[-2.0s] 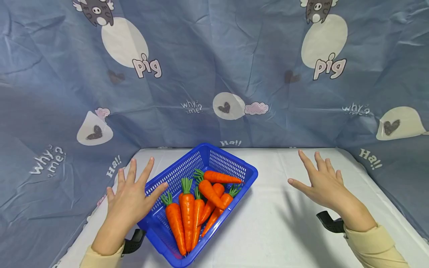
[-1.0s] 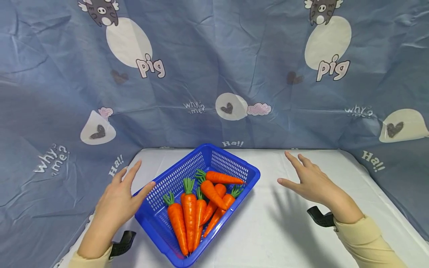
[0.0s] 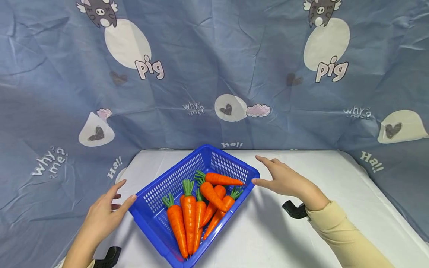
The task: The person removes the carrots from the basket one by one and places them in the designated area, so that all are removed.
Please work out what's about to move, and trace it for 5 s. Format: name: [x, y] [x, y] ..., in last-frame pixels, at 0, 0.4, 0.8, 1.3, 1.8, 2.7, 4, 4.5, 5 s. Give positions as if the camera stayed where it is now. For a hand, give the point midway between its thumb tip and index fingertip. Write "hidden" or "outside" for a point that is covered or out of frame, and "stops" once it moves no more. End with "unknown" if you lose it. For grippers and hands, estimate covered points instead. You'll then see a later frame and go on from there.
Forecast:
orange carrot with green top: [212, 197] [212, 197] [212, 197] [212, 197] [212, 197] [213, 197] [232, 169] [249, 163] [268, 163]
left hand: [125, 188] [126, 192] [127, 197] [129, 199] [131, 199] [132, 203] stops
right hand: [248, 168] [238, 169] [228, 171] [212, 176] [202, 181] [202, 190] [222, 160] [241, 153] [261, 152]

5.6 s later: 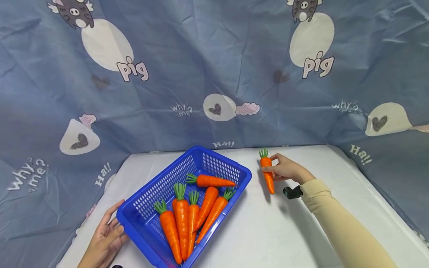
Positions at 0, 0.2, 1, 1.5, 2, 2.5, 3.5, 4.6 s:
orange carrot with green top: [268, 174] [268, 177] [265, 181] [264, 180] [264, 180] [263, 179] [253, 171] [253, 171]
right hand: [261, 165] [261, 168] [259, 173] [259, 171] [259, 172] [260, 172] [262, 154] [239, 154]

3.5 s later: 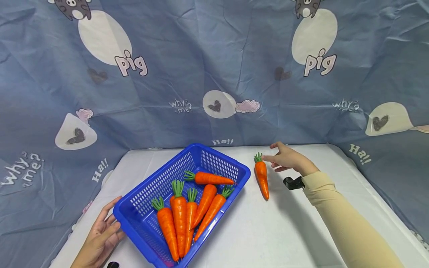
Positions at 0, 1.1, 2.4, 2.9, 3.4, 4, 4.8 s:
right hand: [261, 152] [238, 152] [212, 161] [204, 165] [199, 170] [199, 175] [200, 178]

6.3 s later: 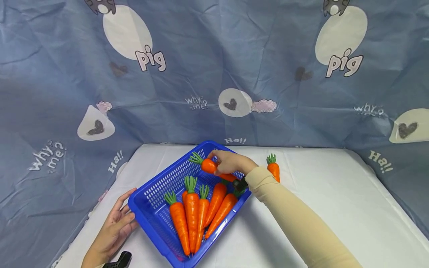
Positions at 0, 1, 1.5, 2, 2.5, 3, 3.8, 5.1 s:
orange carrot with green top: [218, 170] [228, 162] [238, 158] [251, 158] [261, 157] [279, 161] [293, 166] [294, 181]
right hand: [207, 167] [215, 154] [226, 148] [240, 146] [251, 145] [267, 147] [283, 154] [284, 171]

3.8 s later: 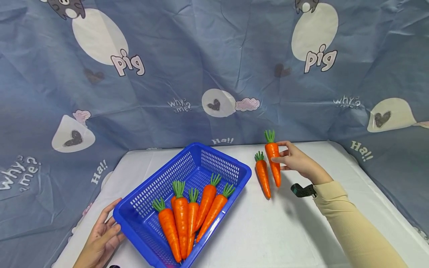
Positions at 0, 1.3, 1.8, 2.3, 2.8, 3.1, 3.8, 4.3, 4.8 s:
orange carrot with green top: [274, 163] [276, 178] [276, 178] [276, 179] [276, 178] [272, 179] stops
right hand: [269, 151] [272, 167] [271, 168] [271, 169] [272, 167] [274, 162] [260, 151] [229, 151] [210, 158]

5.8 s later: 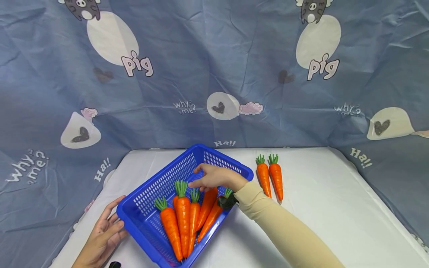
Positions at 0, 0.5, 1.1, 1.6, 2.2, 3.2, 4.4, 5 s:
large orange carrot with green top: [183, 223] [183, 223] [183, 221] [183, 216] [184, 209] [184, 207] [200, 185] [208, 179]
right hand: [187, 180] [180, 193] [180, 205] [181, 198] [181, 193] [179, 191] [191, 170] [201, 163]

